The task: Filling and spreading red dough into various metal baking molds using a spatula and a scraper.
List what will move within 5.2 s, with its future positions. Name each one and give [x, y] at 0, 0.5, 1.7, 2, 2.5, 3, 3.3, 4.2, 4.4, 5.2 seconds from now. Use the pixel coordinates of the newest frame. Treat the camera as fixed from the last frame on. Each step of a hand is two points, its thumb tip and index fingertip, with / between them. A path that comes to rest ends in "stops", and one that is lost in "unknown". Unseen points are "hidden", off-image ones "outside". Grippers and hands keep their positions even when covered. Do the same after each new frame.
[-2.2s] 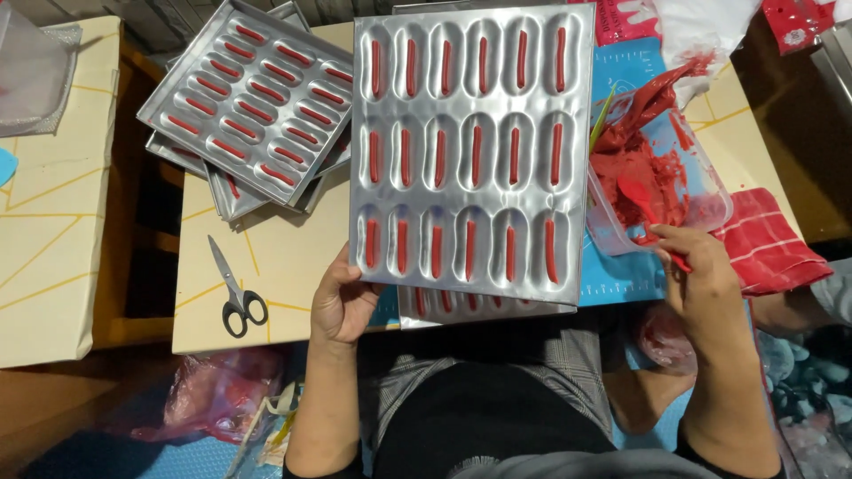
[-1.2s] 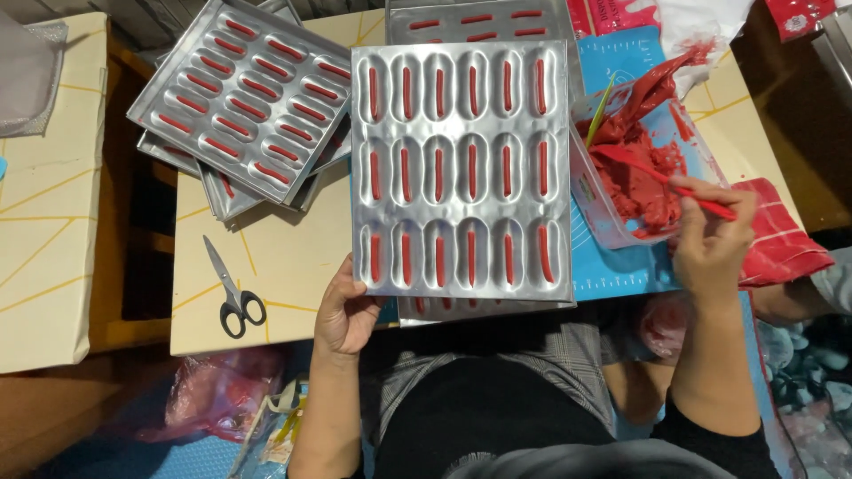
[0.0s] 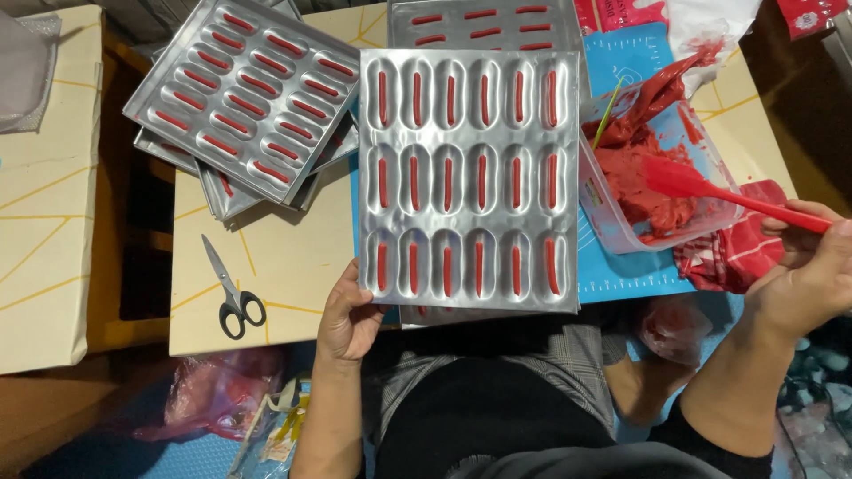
flat metal mold tray with red dough strips: [469, 181] [484, 186] [495, 196] [497, 198] [497, 199] [497, 200] [503, 202] [494, 200] stops
red silicone spatula: [735, 200] [708, 229] [624, 238] [603, 236] [604, 230] [617, 225] [584, 241] [679, 216] [672, 230] [640, 260]
left hand: [371, 293]/[374, 257] [378, 299]/[376, 264] [383, 305]/[383, 268] [383, 308]/[383, 272] stops
right hand: [844, 225]/[803, 210] [829, 256]/[824, 234] [700, 241]/[717, 234] [670, 239]/[688, 231] [674, 228]/[691, 220] [695, 226]/[712, 219] [655, 251]/[670, 242] [754, 227]/[784, 222] [745, 235]/[770, 234] [699, 265]/[721, 259]

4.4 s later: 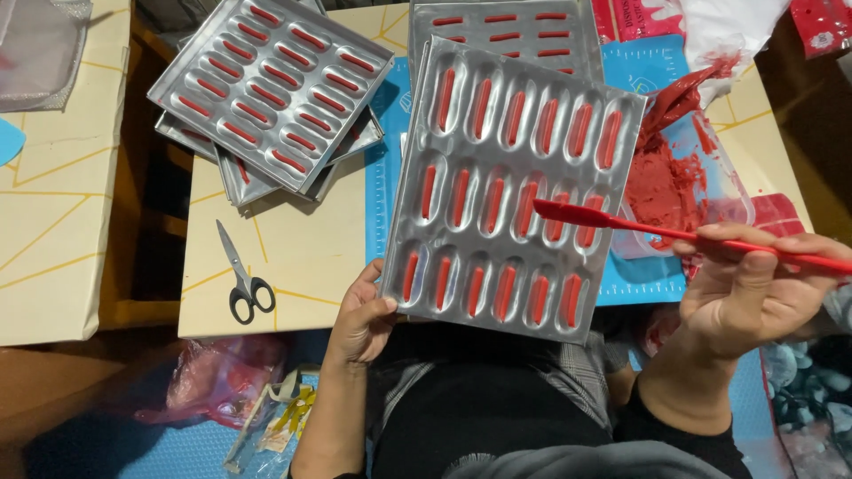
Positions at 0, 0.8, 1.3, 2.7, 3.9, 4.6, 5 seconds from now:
flat metal mold tray with red dough strips: [511, 198] [512, 202] [502, 194] [480, 183] [443, 152] [455, 155] [457, 154]
red silicone spatula: [690, 237] [656, 265] [692, 253] [694, 259] [689, 275] [644, 272] [643, 271]
left hand: [398, 300]/[395, 265] [396, 303]/[394, 269] [389, 301]/[387, 269] [372, 298]/[371, 260] [356, 283]/[355, 245] [368, 281]/[365, 245] [370, 280]/[367, 246]
right hand: [763, 244]/[788, 244] [716, 271]/[738, 267] [768, 261]/[789, 262] [763, 267]/[788, 267] [758, 277]/[773, 269] [706, 269]/[721, 262] [708, 270]/[721, 261]

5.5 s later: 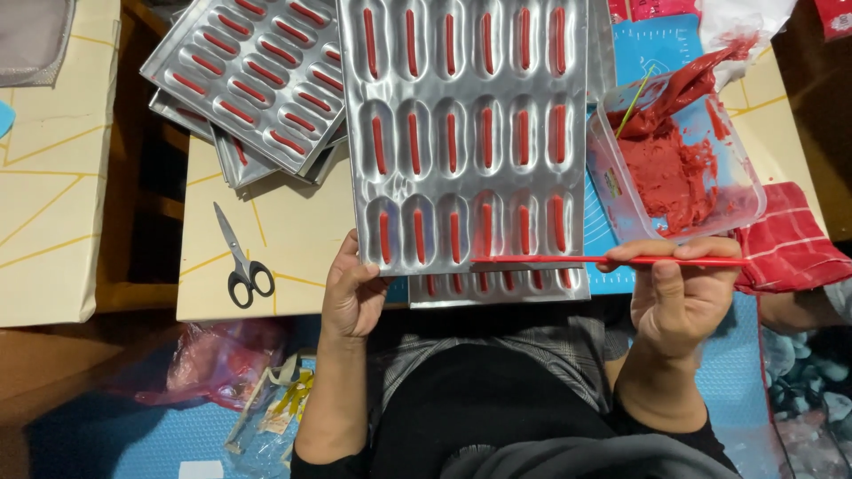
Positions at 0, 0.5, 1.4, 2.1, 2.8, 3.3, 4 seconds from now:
flat metal mold tray with red dough strips: [469, 136] [472, 136] [489, 137] [495, 134] [495, 138] [489, 137] [469, 141]
red silicone spatula: [607, 261] [598, 258] [547, 260] [543, 258] [534, 255] [628, 240] [754, 198]
left hand: [377, 265]/[373, 227] [382, 263]/[377, 227] [394, 263]/[386, 233] [404, 261]/[396, 228] [417, 264]/[405, 231] [411, 262]/[399, 228] [385, 270]/[380, 234]
right hand: [671, 259]/[690, 253] [664, 257]/[677, 249] [607, 256]/[623, 252] [609, 257]/[625, 253] [593, 251]/[608, 248] [710, 242]/[724, 236] [798, 211]/[816, 220]

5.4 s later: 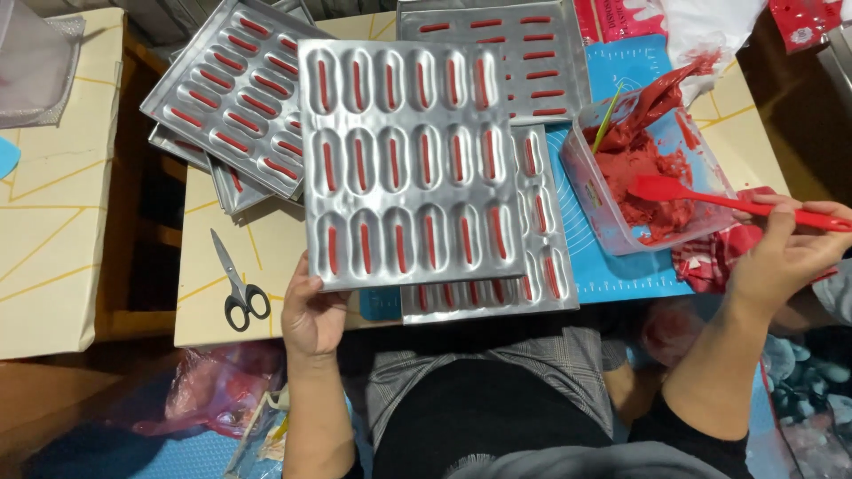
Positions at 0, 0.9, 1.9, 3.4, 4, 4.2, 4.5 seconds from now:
flat metal mold tray with red dough strips: [410, 160] [477, 30] [488, 44] [478, 51] [488, 17] [500, 12] [495, 20]
red silicone spatula: [736, 204] [735, 212] [729, 214] [717, 215] stops
flat metal mold tray with red dough strips: [532, 239] [532, 239] [532, 239] [483, 222] [494, 246] stops
left hand: [321, 280]/[322, 245] [393, 101]/[400, 86] [412, 96]/[402, 89] [393, 95]/[394, 88] [402, 88]/[408, 74] [413, 80]/[416, 71] [409, 82]/[413, 74]
right hand: [790, 202]/[809, 211] [790, 216]/[814, 227] [787, 222]/[809, 233] [595, 299]/[584, 286] [605, 318]/[594, 298] stops

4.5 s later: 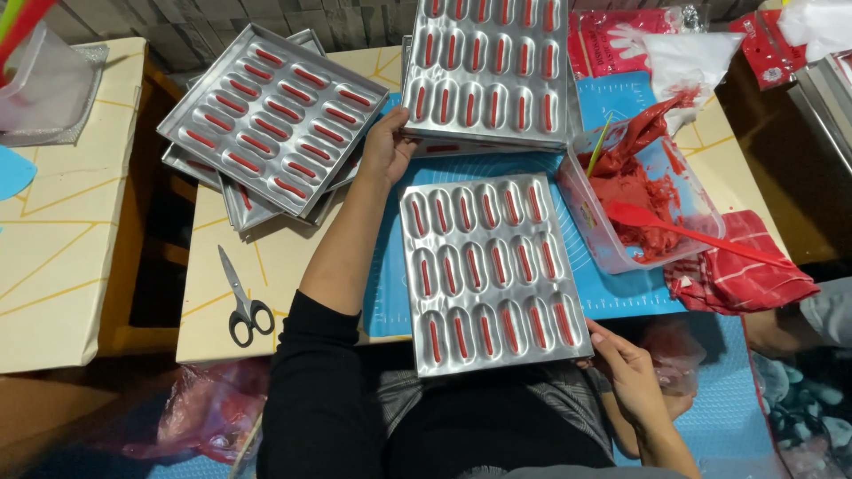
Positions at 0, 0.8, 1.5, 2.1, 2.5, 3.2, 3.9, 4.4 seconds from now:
flat metal mold tray with red dough strips: [489, 57] [483, 76] [481, 75] [482, 77] [482, 77] [485, 66] stops
flat metal mold tray with red dough strips: [489, 265] [488, 268] [487, 267] [483, 264] [479, 264] [471, 257] stops
deep-rimmed metal mold tray with red dough strips: [272, 121] [272, 121] [272, 121] [272, 121] [272, 121] [271, 120] [256, 109] [277, 116]
left hand: [408, 112]/[413, 104] [414, 126]/[418, 114] [425, 132]/[421, 119] [436, 157]/[407, 117] [440, 153]/[427, 122] [237, 184]/[236, 195] [225, 164]/[213, 160] [239, 197]/[242, 189]
right hand: [594, 337]/[581, 317] [594, 337]/[583, 318] [594, 335]/[580, 316] [591, 335]/[579, 313] [589, 331]/[577, 310] [579, 324]/[571, 298] [587, 325]/[583, 296] [770, 290]/[820, 292]

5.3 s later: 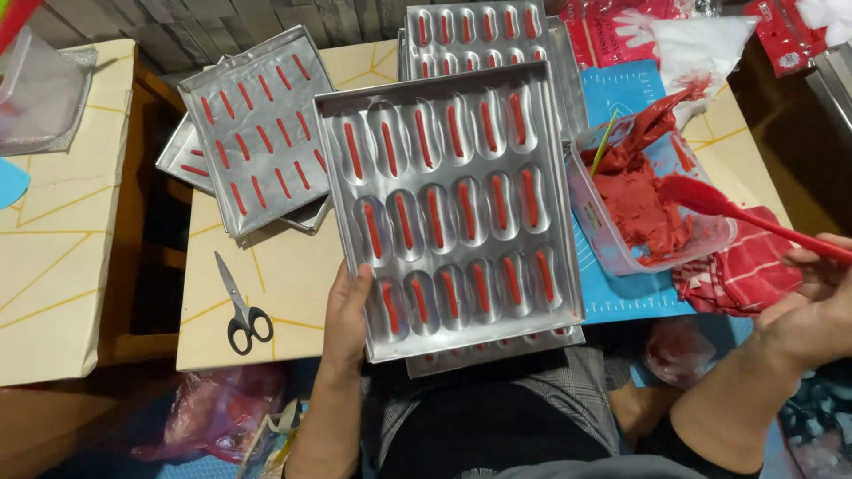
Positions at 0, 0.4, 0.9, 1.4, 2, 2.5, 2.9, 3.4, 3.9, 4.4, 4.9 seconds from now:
red silicone spatula: [765, 225] [721, 224] [706, 224] [667, 223] [716, 244] [694, 239] [651, 240] [626, 241] [632, 236] [617, 233] [618, 231]
deep-rimmed metal mold tray with red dough strips: [450, 213] [485, 240] [451, 234] [457, 238] [487, 255] [492, 260] [503, 265] stops
left hand: [365, 266]/[373, 241] [394, 284]/[403, 256] [366, 285]/[367, 254] [374, 287]/[377, 258] [395, 298]/[403, 268] [398, 303]/[409, 271] [406, 305]/[416, 274] stops
right hand: [850, 257]/[829, 245] [827, 239]/[810, 236] [749, 228]/[761, 226] [673, 244]/[668, 233] [828, 282]/[812, 264] [771, 251]/[771, 246] [726, 251]/[723, 243] [696, 250]/[694, 243] [707, 240]/[706, 237] [691, 240]/[689, 234] [687, 236]/[690, 229]

